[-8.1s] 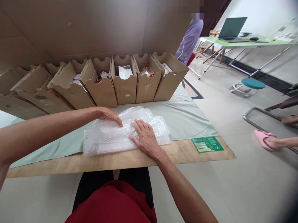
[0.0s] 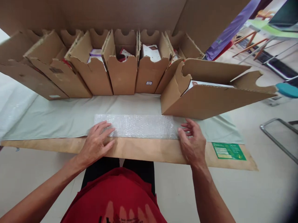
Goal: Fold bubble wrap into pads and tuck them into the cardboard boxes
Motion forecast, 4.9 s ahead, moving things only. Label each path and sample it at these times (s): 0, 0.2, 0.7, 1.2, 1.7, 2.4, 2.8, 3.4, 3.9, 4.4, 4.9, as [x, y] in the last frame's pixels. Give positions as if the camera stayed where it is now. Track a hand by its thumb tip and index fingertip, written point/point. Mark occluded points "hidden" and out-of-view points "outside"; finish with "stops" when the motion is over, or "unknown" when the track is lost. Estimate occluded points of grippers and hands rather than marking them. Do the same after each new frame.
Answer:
bubble wrap sheet: [139, 126] [134, 126] [139, 131] [123, 131] [121, 129] [124, 128] [118, 120] [119, 119] [117, 120] [119, 121] [127, 128]
left hand: [112, 137]/[116, 129] [112, 132]/[115, 131] [102, 126]/[102, 128] [94, 111]/[95, 110] [121, 130]/[124, 118] [84, 124]/[82, 122] [87, 114]/[85, 115] [118, 115]/[119, 103] [90, 123]/[88, 111] [103, 143]/[108, 126] [85, 133]/[84, 133]
right hand: [177, 127]/[181, 118] [165, 133]/[162, 128] [184, 128]/[181, 130] [160, 106]/[157, 105] [133, 121]/[130, 111] [160, 126]/[163, 121] [159, 123]/[159, 125] [125, 115]/[123, 103] [136, 120]/[136, 110] [156, 141]/[148, 137] [175, 141]/[172, 140]

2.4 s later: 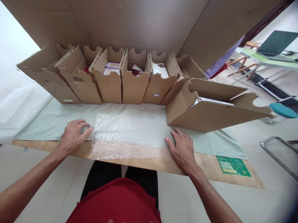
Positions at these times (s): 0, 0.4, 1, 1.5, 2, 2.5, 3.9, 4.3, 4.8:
bubble wrap sheet: [130, 136] [127, 128] [126, 127] [124, 127] [128, 129] [137, 136] [135, 145] [137, 150] [141, 155]
left hand: [93, 129]/[90, 127] [99, 119]/[96, 120] [126, 123]/[127, 112] [98, 129]/[97, 116] [111, 150]/[117, 133] [95, 139]/[93, 139] [99, 134]/[93, 138] [100, 133]/[94, 133] [101, 133]/[96, 133]
right hand: [166, 137]/[168, 132] [166, 133]/[165, 135] [132, 123]/[132, 112] [142, 129]/[142, 119] [162, 151]/[154, 146] [183, 152]/[180, 151] [171, 150]/[173, 152] [173, 159]/[170, 152] [176, 168]/[177, 172]

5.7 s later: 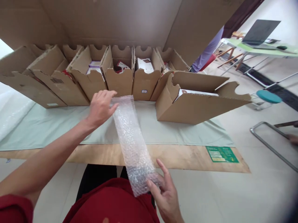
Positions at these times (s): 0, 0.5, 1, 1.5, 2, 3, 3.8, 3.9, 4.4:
bubble wrap sheet: [134, 146] [128, 145] [125, 128] [126, 129] [126, 131] [125, 134] [162, 152] [191, 144] [201, 83]
left hand: [115, 105]/[114, 99] [115, 157]/[124, 144] [119, 149]/[120, 137] [117, 154]/[120, 145] [116, 142]/[117, 136] [115, 138]/[111, 129] [153, 153]/[157, 128] [164, 130]/[173, 109] [180, 99]/[183, 100]
right hand: [150, 177]/[155, 160] [143, 170]/[133, 160] [129, 145]/[133, 128] [135, 150]/[128, 146] [133, 146]/[133, 139] [132, 143]/[128, 136] [164, 151]/[164, 152] [198, 139]/[197, 137] [212, 74]/[214, 76]

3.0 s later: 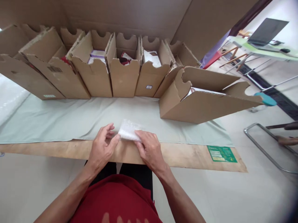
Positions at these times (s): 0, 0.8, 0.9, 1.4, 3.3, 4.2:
bubble wrap sheet: [130, 131] [166, 152] [199, 145] [213, 80] hidden hidden
cardboard box with Super Meal carton: [204, 98] [204, 98] [204, 98] [206, 100] [204, 103] [195, 106]
left hand: [119, 135]/[115, 125] [159, 152]/[168, 127] [174, 130]/[188, 108] [193, 97]/[196, 97] [190, 97]/[193, 99] unknown
right hand: [137, 140]/[133, 133] [172, 151]/[172, 152] [212, 141]/[211, 138] [232, 70]/[233, 73] unknown

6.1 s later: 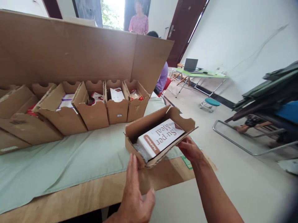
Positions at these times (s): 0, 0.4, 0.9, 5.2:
cardboard box with Super Meal carton: [159, 136] [162, 118] [163, 115] [152, 90]
left hand: [148, 187]/[134, 158] [177, 161]/[169, 134] [141, 152]/[143, 142] outside
right hand: [174, 143]/[172, 135] [174, 106]/[173, 101] [167, 127]/[168, 120] [150, 136]/[153, 137]

